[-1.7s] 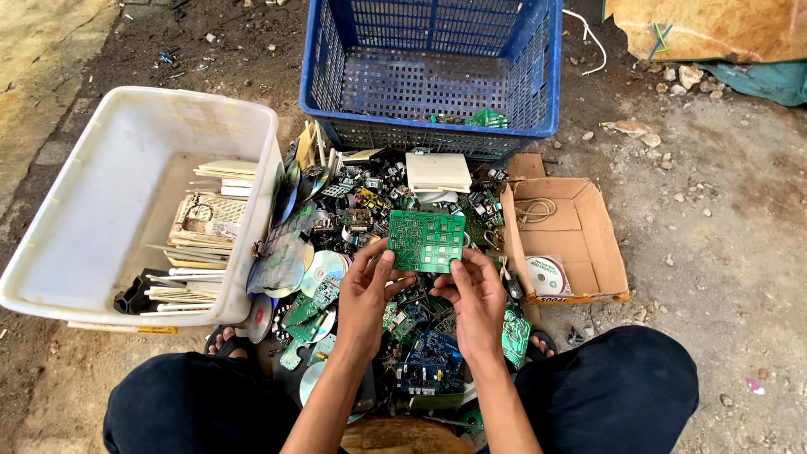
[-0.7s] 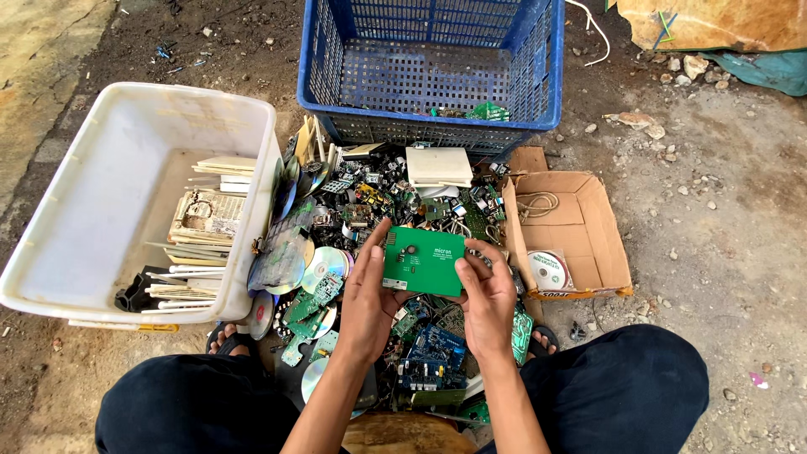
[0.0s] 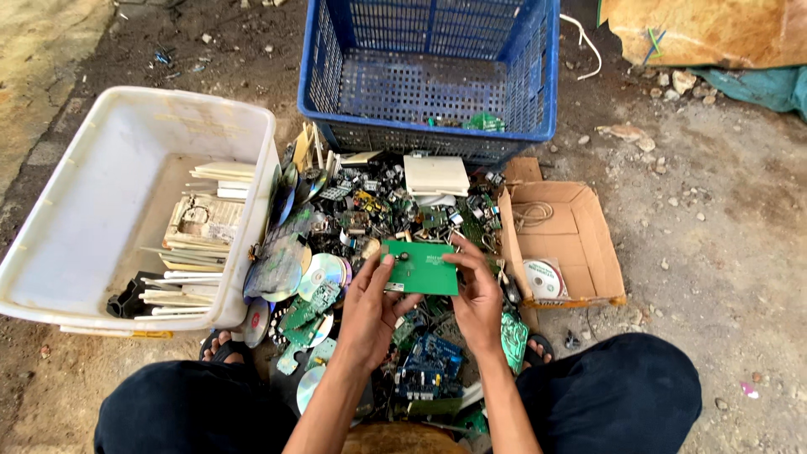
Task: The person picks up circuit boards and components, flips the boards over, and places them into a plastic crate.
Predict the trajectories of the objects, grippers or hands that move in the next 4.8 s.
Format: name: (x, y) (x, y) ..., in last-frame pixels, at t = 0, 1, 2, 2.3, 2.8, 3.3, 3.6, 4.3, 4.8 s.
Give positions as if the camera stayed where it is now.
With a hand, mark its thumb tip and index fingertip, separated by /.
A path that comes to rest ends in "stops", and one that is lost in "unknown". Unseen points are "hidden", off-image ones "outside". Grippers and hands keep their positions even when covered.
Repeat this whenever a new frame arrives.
bright green rectangular circuit board: (420, 267) (437, 109) hidden hidden hidden hidden hidden hidden hidden
olive green circuit board with tan back: hidden (430, 185) (428, 207) (423, 201) (446, 241) (453, 254) (450, 253) (451, 272) (438, 279)
left hand: (387, 261)/(391, 246) (416, 260)/(424, 254) (407, 255)/(418, 248) (388, 248)/(393, 243) (413, 260)/(419, 247) (414, 269)/(419, 254) (413, 269)/(418, 254) (408, 271)/(416, 253) (402, 270)/(413, 250)
right hand: (442, 273)/(443, 257) (454, 116)/(452, 111) (437, 222)/(447, 219) (435, 222)/(447, 225) (466, 267)/(468, 257) (470, 279)/(468, 270) (471, 276)/(467, 267) (504, 276)/(466, 251) (476, 287)/(466, 245)

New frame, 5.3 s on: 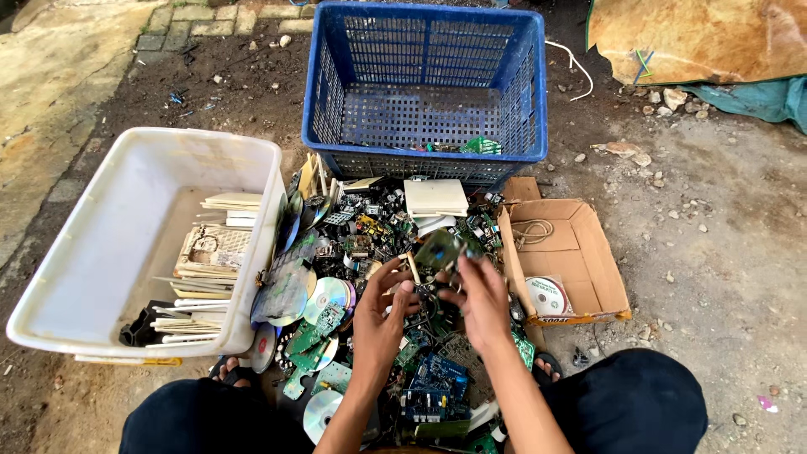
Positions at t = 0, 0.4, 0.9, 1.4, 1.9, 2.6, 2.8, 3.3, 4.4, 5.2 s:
olive green circuit board with tan back: (444, 250) (446, 144) stops
small dark board with square socket: hidden hidden hidden hidden hidden (439, 245) (444, 234) (434, 223) (433, 283) (442, 233)
left hand: (409, 284)/(400, 260) (421, 291)/(415, 279) (418, 284)/(420, 282) (415, 278)/(422, 276) (398, 279)/(407, 274) (403, 276)/(412, 272) (401, 276)/(410, 272) (399, 267)/(398, 256) (402, 286)/(412, 277) (407, 284)/(401, 264)
right hand: (460, 265)/(455, 251) (458, 144)/(454, 147) (472, 153)/(474, 140) (451, 260)/(448, 255) (449, 263)/(443, 247) (435, 250)/(436, 243) (434, 233)/(443, 230) (442, 226)/(451, 210) (445, 296)/(445, 265) (446, 241)/(445, 235)

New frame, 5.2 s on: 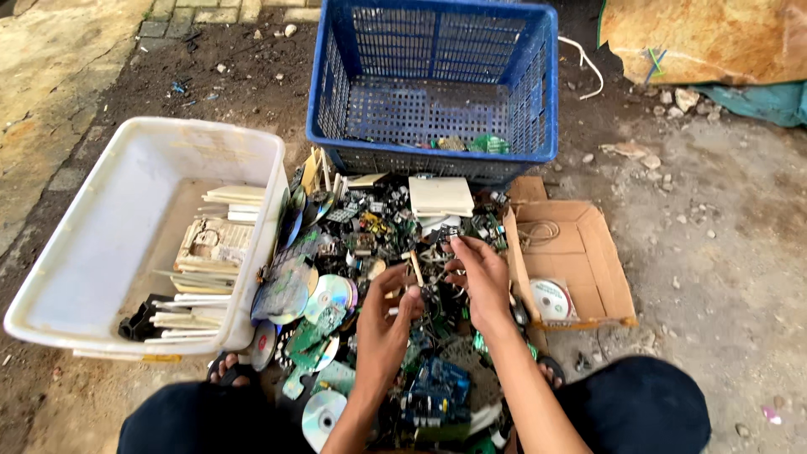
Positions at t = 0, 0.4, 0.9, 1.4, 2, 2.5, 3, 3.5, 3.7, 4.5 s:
small dark board with square socket: (450, 236) (458, 140) hidden hidden hidden hidden hidden hidden hidden hidden
small component with orange ribbon cable: hidden hidden hidden (414, 232) (424, 243) (436, 273) (440, 273) (442, 277) (442, 275) (440, 284)
left hand: (414, 290)/(407, 268) (409, 281)/(404, 268) (408, 279)/(409, 274) (408, 278)/(409, 271) (383, 264)/(381, 251) (410, 278)/(415, 277) (413, 282)/(424, 282) (416, 287)/(422, 289) (417, 288)/(424, 281) (416, 291)/(423, 275)
right hand: (455, 245)/(453, 238) (460, 143)/(463, 145) (452, 181)/(456, 182) (404, 237)/(422, 225) (416, 260)/(411, 227) (447, 295)/(482, 235) (459, 289)/(451, 275) (460, 289)/(451, 279) (459, 289)/(458, 267) (455, 300)/(457, 275)

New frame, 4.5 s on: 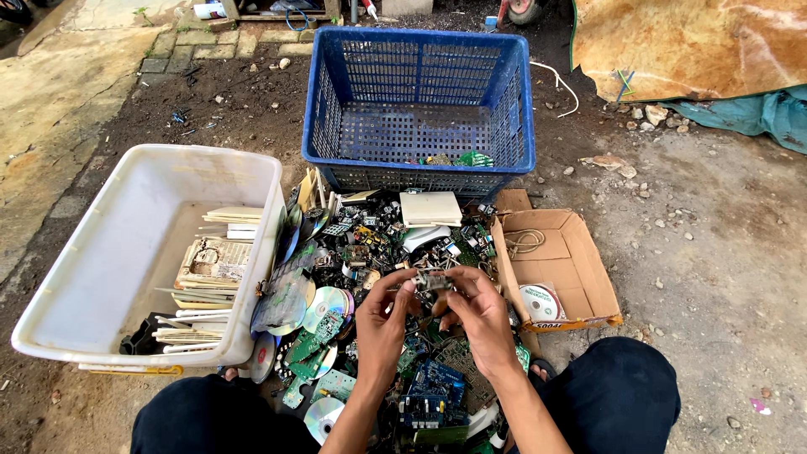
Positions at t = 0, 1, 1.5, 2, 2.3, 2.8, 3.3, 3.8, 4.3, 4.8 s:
small component with orange ribbon cable: (431, 281) (459, 154) hidden hidden hidden hidden hidden hidden hidden hidden
small dark green board with connectors: hidden hidden (404, 254) (422, 233) (438, 245) (441, 279) (443, 295) (441, 295) (432, 287) (443, 166)
left hand: (409, 287)/(415, 274) (398, 287)/(401, 285) (405, 288)/(409, 290) (399, 271)/(405, 271) (416, 275)/(413, 267) (423, 288)/(427, 273) (421, 294)/(430, 281) (423, 295)/(429, 282) (418, 289)/(419, 283) (402, 283)/(404, 281)
right hand: (445, 296)/(447, 273) (471, 151)/(469, 151) (398, 254)/(402, 252) (430, 228)/(431, 237) (454, 246)/(455, 251) (456, 296)/(460, 284) (461, 292)/(463, 271) (460, 294)/(458, 277) (439, 297)/(435, 288) (448, 164)/(450, 174)

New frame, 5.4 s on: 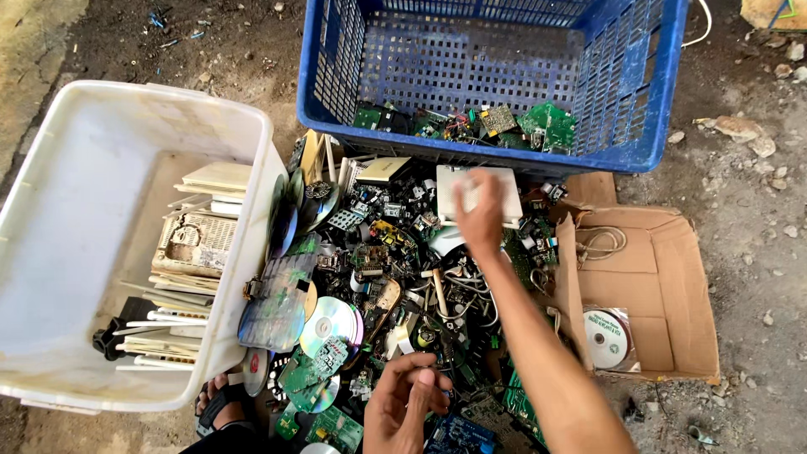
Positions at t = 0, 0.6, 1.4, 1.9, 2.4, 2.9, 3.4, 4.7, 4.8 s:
narrow green board with colorful components: hidden (438, 244) (495, 423) (491, 435) (487, 431) outside outside hidden hidden
left hand: (426, 368)/(435, 360) (416, 387)/(433, 378) outside/(456, 432) outside/(451, 443) outside/(449, 427) outside/(443, 421) outside/(443, 432) (453, 397)/(462, 384) (452, 392)/(462, 380)
right hand: (456, 185)/(469, 182) (457, 236)/(457, 236) (547, 429)/(549, 411) outside/(544, 423) outside/(543, 412) outside/(544, 420) outside/(552, 431) (550, 139)/(558, 130) (559, 148)/(569, 130)

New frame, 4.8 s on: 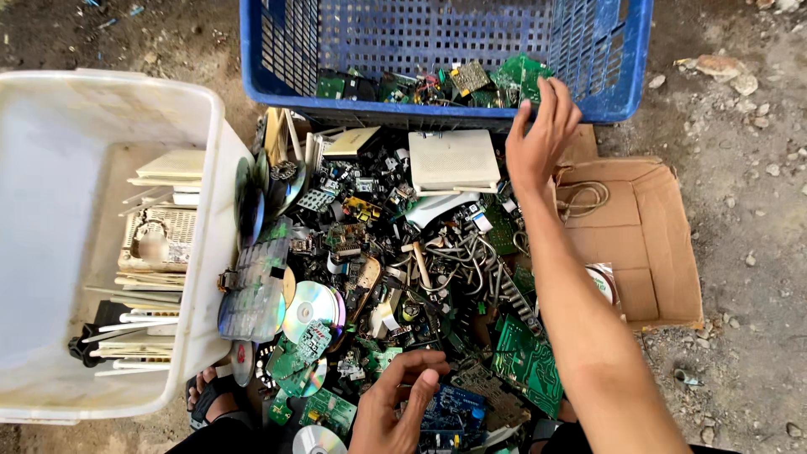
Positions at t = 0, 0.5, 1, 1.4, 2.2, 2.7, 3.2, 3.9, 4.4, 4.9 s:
small black electronic component: hidden (412, 233) (465, 203) (449, 389) (451, 406) (463, 440) (451, 421) (501, 85) hidden hidden
small yellow circuit board: (362, 209) (362, 209) (362, 209) (362, 209) (362, 209) (362, 209) (362, 209) (362, 209) (362, 209) (386, 196)
left hand: (431, 369)/(443, 355) (425, 384)/(443, 369) (415, 406)/(434, 383) (404, 444)/(417, 374) (430, 427)/(420, 387) outside (418, 444)/(418, 413) (407, 376)/(412, 347) (412, 355)/(419, 340) (396, 381)/(409, 353)
right hand: (530, 101)/(539, 79) (408, 241)/(416, 228) (478, 205)/(481, 208) (495, 385)/(499, 367) (477, 418)/(476, 392) (479, 450)/(486, 390) (478, 437)/(468, 391) (495, 74)/(498, 87) (392, 183)/(392, 169) (382, 208)/(390, 199)

